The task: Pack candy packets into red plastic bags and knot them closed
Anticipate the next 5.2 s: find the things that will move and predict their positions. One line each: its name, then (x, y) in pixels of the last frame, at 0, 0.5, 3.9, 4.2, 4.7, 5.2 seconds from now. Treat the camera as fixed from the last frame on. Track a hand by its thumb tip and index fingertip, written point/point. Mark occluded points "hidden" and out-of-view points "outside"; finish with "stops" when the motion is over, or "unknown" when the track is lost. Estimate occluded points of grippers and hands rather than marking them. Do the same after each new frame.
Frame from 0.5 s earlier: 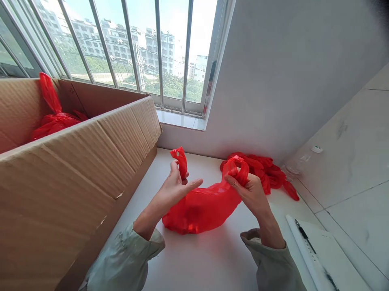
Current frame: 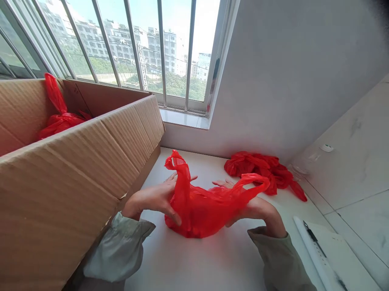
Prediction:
red plastic bag: (202, 210) (201, 192) (202, 211) (200, 211) (200, 217) (214, 223)
left hand: (184, 227)/(198, 188) (191, 172)/(192, 178) unknown
right hand: (227, 226)/(220, 199) (219, 181)/(217, 181) (218, 179)/(215, 169) (229, 176)/(231, 177) (222, 188)/(219, 185) (211, 197)/(203, 192)

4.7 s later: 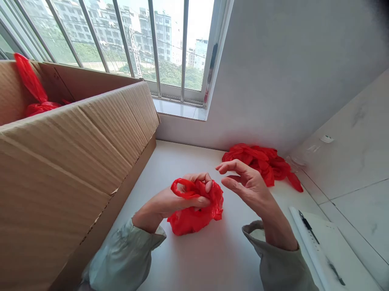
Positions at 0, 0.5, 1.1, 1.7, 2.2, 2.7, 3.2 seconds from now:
red plastic bag: (196, 212) (211, 218) (204, 205) (214, 189) (213, 189) (211, 194) (208, 200)
left hand: (213, 204)/(204, 195) (203, 182)/(202, 191) (199, 169)/(193, 183) (180, 191)/(168, 201) (181, 191)/(164, 205) (191, 186)/(172, 198) (199, 221)/(187, 226)
right hand: (219, 182)/(215, 179) (207, 190)/(199, 186) (225, 177)/(223, 179) (247, 168)/(244, 168) (246, 168)/(244, 168) (244, 172)/(239, 165) (210, 194)/(204, 186)

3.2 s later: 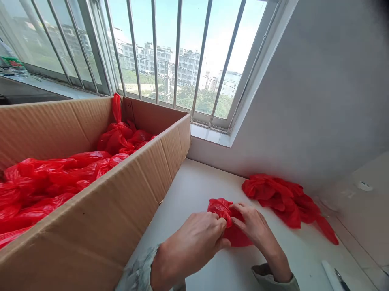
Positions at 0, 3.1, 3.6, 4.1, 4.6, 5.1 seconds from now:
red plastic bag: (230, 222) (200, 165) stops
red plastic bag: hidden hidden (258, 182) (258, 182) (261, 191) (240, 231)
right hand: (232, 217)/(226, 207) (201, 158)/(202, 157) (231, 175)/(229, 168) (241, 197)/(234, 198) (245, 186)/(247, 188) (229, 219)/(223, 220)

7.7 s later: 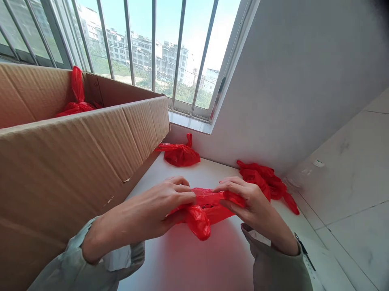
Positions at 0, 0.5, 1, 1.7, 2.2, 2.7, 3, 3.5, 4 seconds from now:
red plastic bag: (205, 209) (201, 216) (201, 210) (192, 207) (197, 203) (192, 207) (197, 207) (199, 211) (194, 215)
red candy packet with gold characters: hidden hidden hidden hidden hidden hidden hidden (197, 216) (201, 200)
small dark red box: hidden hidden (192, 202) (192, 202) (185, 204) (185, 203) (183, 202) (184, 200) hidden
left hand: (190, 210)/(184, 222) (187, 261)/(184, 257) (173, 220)/(179, 217) (194, 238)/(202, 240) (161, 212)/(160, 222) (168, 220)/(179, 216) (167, 224)/(176, 221) (165, 217)/(175, 219) (208, 214)/(203, 197)
right hand: (223, 199)/(213, 198) (219, 217)/(213, 212) (217, 230)/(212, 195) (207, 231)/(203, 198) (219, 211)/(223, 179) (216, 192)/(205, 191) (196, 196)/(186, 192) (213, 211)/(198, 210) (221, 198)/(211, 199)

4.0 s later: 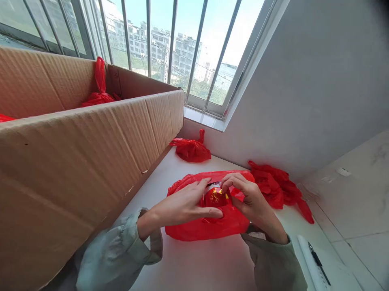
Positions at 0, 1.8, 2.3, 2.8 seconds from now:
right hand: (235, 197)/(226, 196) (230, 188)/(235, 199) (232, 184)/(234, 192) (224, 205)/(218, 181)

